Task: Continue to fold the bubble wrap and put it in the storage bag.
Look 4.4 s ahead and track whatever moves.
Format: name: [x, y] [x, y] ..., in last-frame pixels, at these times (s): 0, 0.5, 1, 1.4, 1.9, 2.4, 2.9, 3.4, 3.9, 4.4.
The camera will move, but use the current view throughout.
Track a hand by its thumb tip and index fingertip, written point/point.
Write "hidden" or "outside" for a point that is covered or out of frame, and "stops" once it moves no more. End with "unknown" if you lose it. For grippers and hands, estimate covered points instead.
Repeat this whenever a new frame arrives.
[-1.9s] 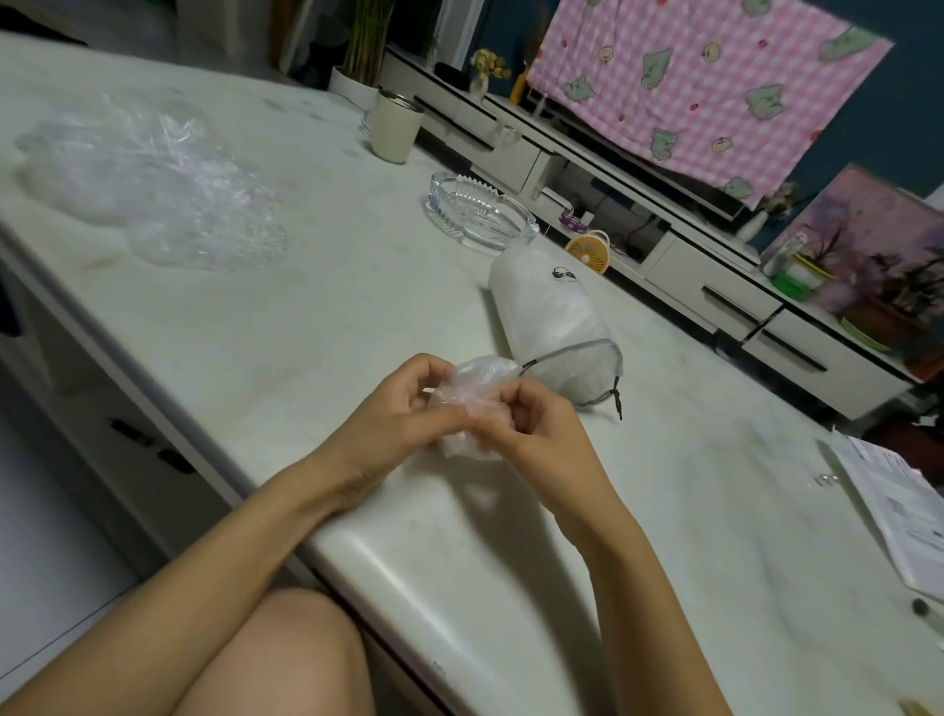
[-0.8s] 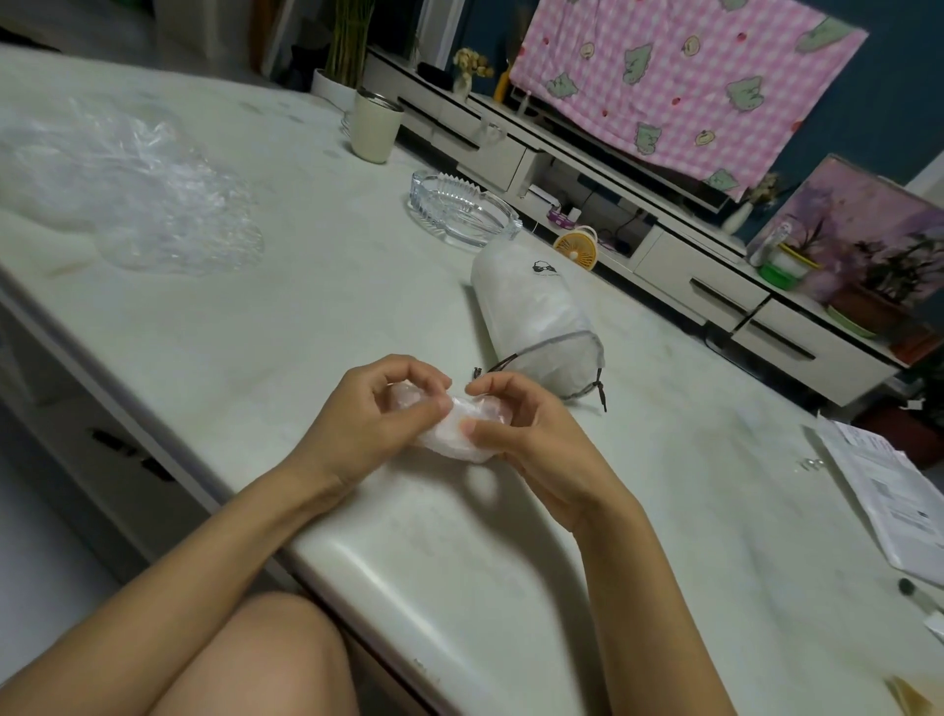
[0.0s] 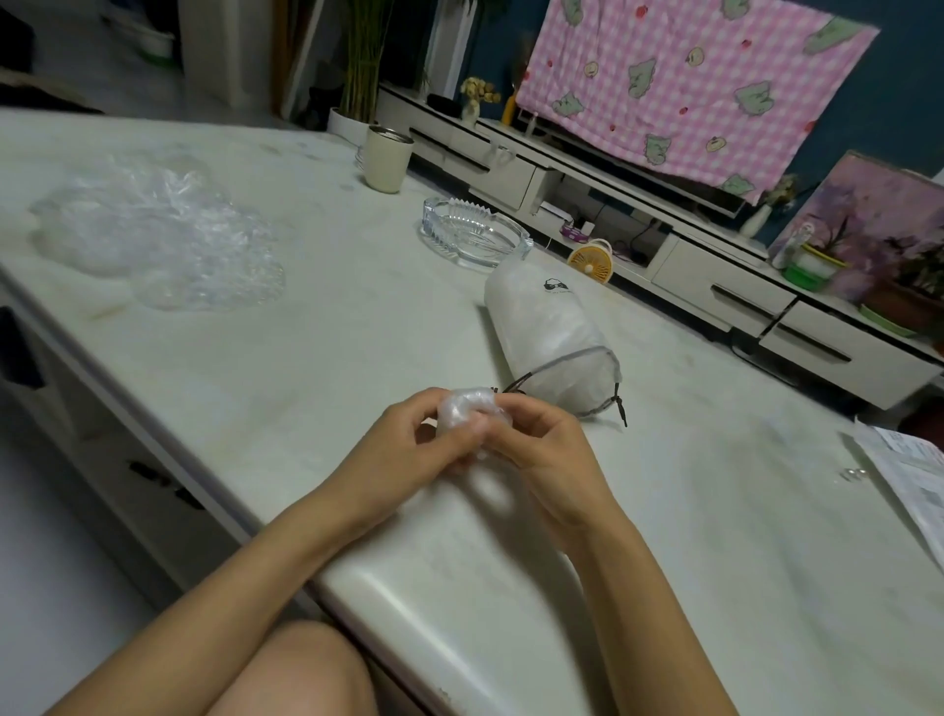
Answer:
white drawstring storage bag: [550, 335] [550, 322] [551, 330] [536, 354] [521, 334] stops
clear plastic wrap piece: [470, 412] [561, 390] [575, 388] hidden hidden hidden hidden hidden hidden hidden
clear plastic wrap piece: hidden hidden hidden hidden hidden [170, 222] [361, 411] [507, 548] [482, 536] [510, 554]
left hand: [493, 412]/[491, 416] [539, 387]/[533, 369] [553, 377]/[536, 387] [544, 427]/[545, 440] [484, 375]/[468, 372] [189, 286]/[193, 292] [391, 480]/[398, 485] [448, 520]/[456, 450] [498, 597]/[502, 465] [466, 641]/[471, 580]
right hand: [465, 423]/[463, 407] [560, 403]/[585, 379] [576, 378]/[589, 378] [576, 400]/[604, 350] [560, 393]/[552, 356] [402, 394]/[379, 383] [419, 496]/[403, 469] [650, 543]/[612, 485] [490, 546]/[517, 473] [508, 677]/[525, 604]

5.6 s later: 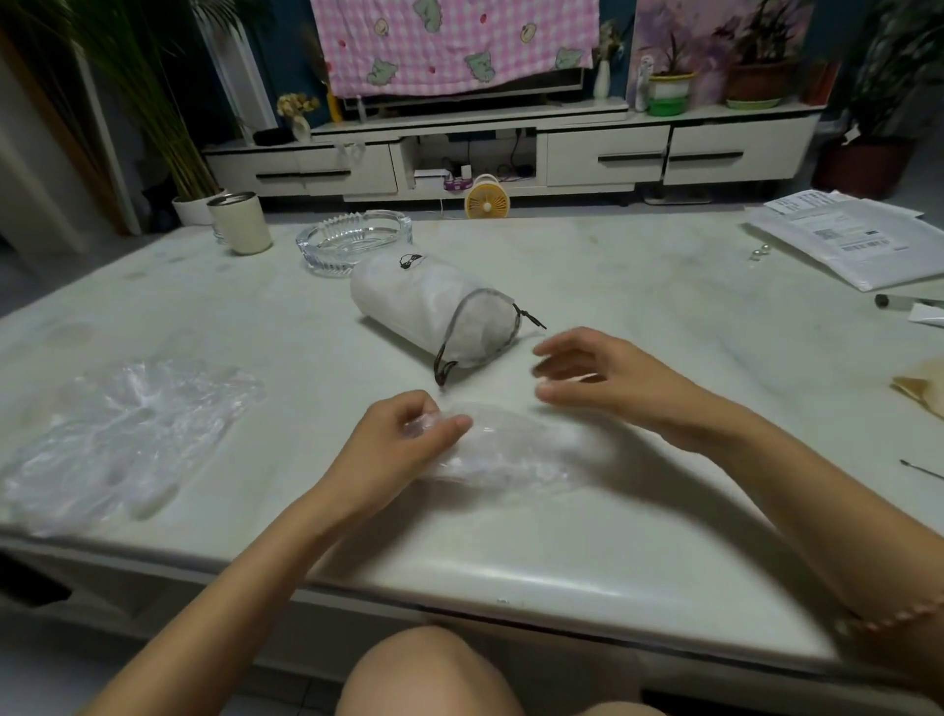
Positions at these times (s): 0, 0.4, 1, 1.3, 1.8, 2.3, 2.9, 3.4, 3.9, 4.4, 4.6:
clear plastic wrap piece: [501, 447] [660, 451] [643, 440] [614, 427] [541, 388] [573, 370] [586, 387] [576, 381] [578, 392] [564, 390] [571, 370]
left hand: [466, 413]/[435, 440] [535, 350]/[511, 352] [587, 363]/[596, 373] [606, 355]/[625, 365] [535, 344]/[533, 363] [590, 361]/[582, 366] [560, 380]/[572, 372] [561, 363]/[562, 357] [562, 353]/[571, 342] [559, 386]/[557, 372] [572, 332]/[574, 352]
right hand: [531, 394]/[529, 358] [591, 417]/[622, 409] [614, 366]/[599, 356] [614, 367]/[590, 367] [551, 434]/[519, 410] [563, 375]/[571, 395] [574, 397]/[568, 378] [588, 393]/[570, 399] [577, 405]/[589, 404] [570, 391]/[550, 386] [568, 371]/[563, 368]

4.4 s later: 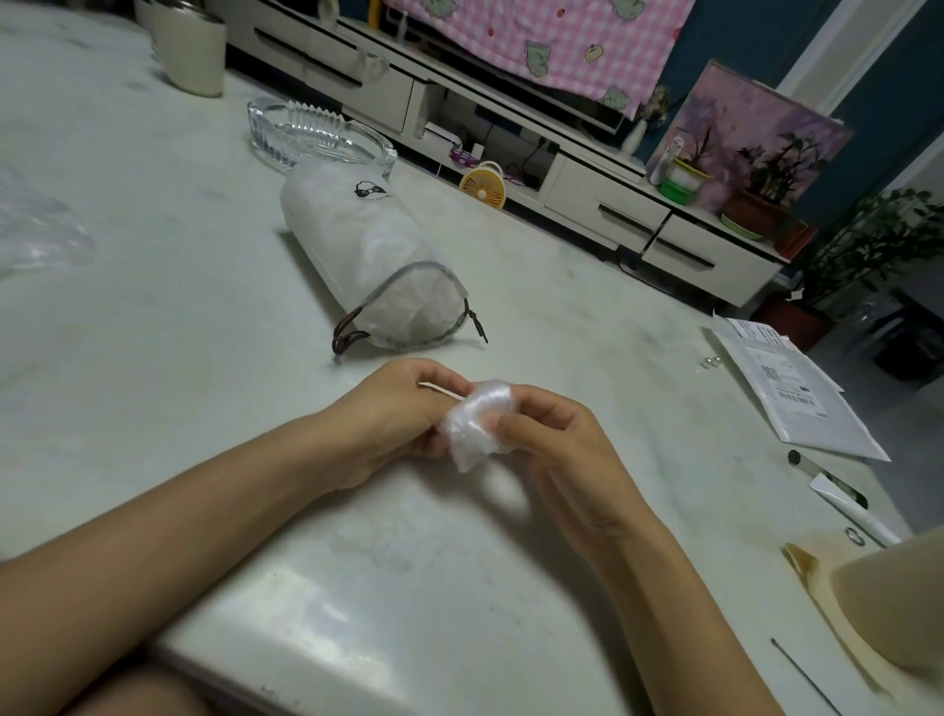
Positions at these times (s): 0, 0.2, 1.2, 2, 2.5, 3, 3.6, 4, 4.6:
white drawstring storage bag: [372, 255] [372, 255] [378, 268] [363, 292] [352, 243] stops
clear plastic wrap piece: [476, 422] [495, 403] [472, 408] hidden hidden hidden hidden hidden hidden
clear plastic wrap piece: hidden hidden hidden hidden outside outside [243, 324] [468, 530] [468, 543]
left hand: [473, 413]/[478, 397] [517, 361]/[508, 384] [371, 302]/[361, 303] [325, 379]/[364, 341] outside outside outside [442, 522]/[430, 431] [479, 495]/[489, 425]
right hand: [483, 430]/[462, 412] [491, 402]/[487, 396] [470, 405]/[491, 387] [370, 313]/[380, 278] [186, 209]/[200, 165] outside/[131, 225] [381, 298]/[375, 307] [567, 514]/[566, 516] [493, 509]/[513, 440]

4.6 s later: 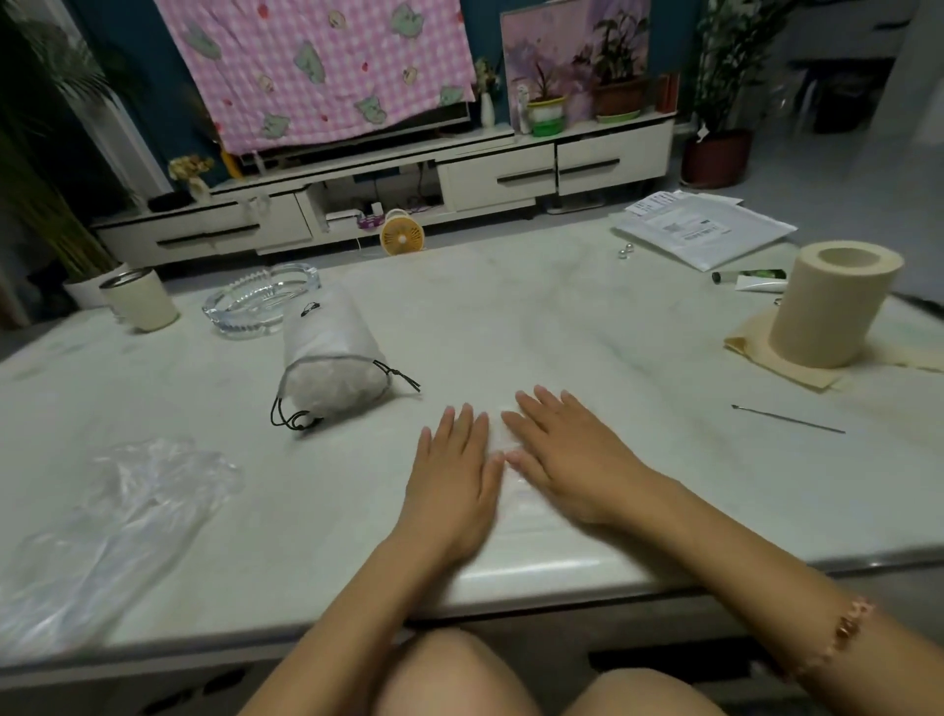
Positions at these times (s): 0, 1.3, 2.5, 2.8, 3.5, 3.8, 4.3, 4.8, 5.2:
clear plastic wrap piece: [509, 472] [513, 426] [394, 492] [314, 523] [296, 564] [269, 544] [259, 525] [286, 515] [289, 547]
left hand: [495, 440]/[479, 398] [460, 393]/[452, 438] [236, 365]/[244, 391] [285, 451]/[290, 466] [290, 514]/[300, 514] [278, 498]/[294, 497] [230, 512]/[268, 516] [265, 527]/[269, 499] [258, 533]/[252, 553]
right hand: [505, 442]/[498, 397] [541, 390]/[573, 418] [346, 457]/[368, 460] [282, 480]/[284, 470] [339, 464]/[269, 448] [278, 551]/[229, 554] [256, 541]/[270, 563] [298, 516]/[269, 499] [255, 536]/[261, 540]

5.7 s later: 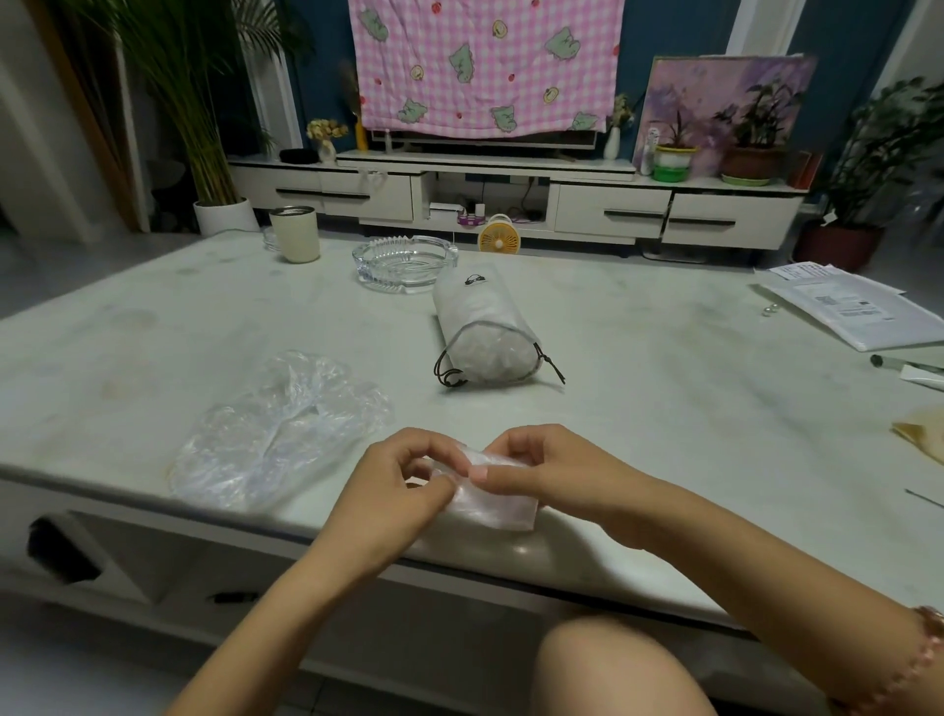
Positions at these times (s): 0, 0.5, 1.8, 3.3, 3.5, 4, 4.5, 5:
white drawstring storage bag: [485, 326] [485, 326] [472, 318] [453, 316] stops
clear plastic wrap piece: [487, 492] [485, 473] [485, 342] hidden hidden hidden hidden hidden
clear plastic wrap piece: [276, 430] [276, 430] [276, 430] [443, 356] [528, 353] [604, 455] [593, 467] [583, 478]
left hand: [454, 478]/[474, 478] [477, 459]/[486, 472] [460, 346]/[462, 330] [420, 480]/[425, 451] [422, 418]/[389, 359] [516, 425]/[535, 399] [605, 469]/[551, 409] [592, 429]/[559, 392]
right hand: [464, 478]/[471, 480] [474, 483]/[470, 471] [490, 334]/[487, 321] [473, 279]/[466, 286] [537, 305]/[544, 295] [587, 500]/[579, 492] [609, 468]/[603, 420] [578, 443]/[565, 397]

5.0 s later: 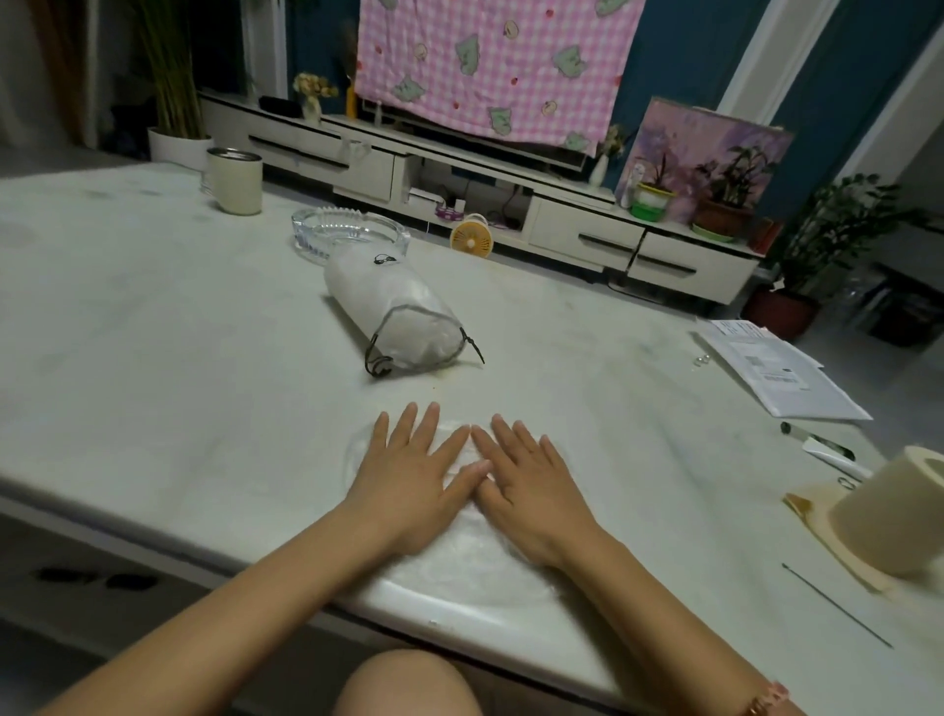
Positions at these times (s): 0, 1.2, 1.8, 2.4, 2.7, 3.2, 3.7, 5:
clear plastic wrap piece: [465, 509] [458, 482] [463, 451] [495, 444] [476, 452] [478, 451] [478, 456] [529, 537]
left hand: [488, 456]/[468, 410] [434, 559]/[432, 502] [404, 397]/[374, 437] [471, 397]/[474, 395] [472, 441]/[457, 395] [462, 426]/[447, 402] [390, 423]/[377, 427] [486, 403]/[514, 436]
right hand: [474, 468]/[474, 416] [531, 486]/[529, 507] [529, 420]/[546, 455] [530, 404]/[534, 393] [488, 436]/[484, 405] [505, 422]/[500, 401] [571, 448]/[580, 416] [554, 452]/[529, 456]

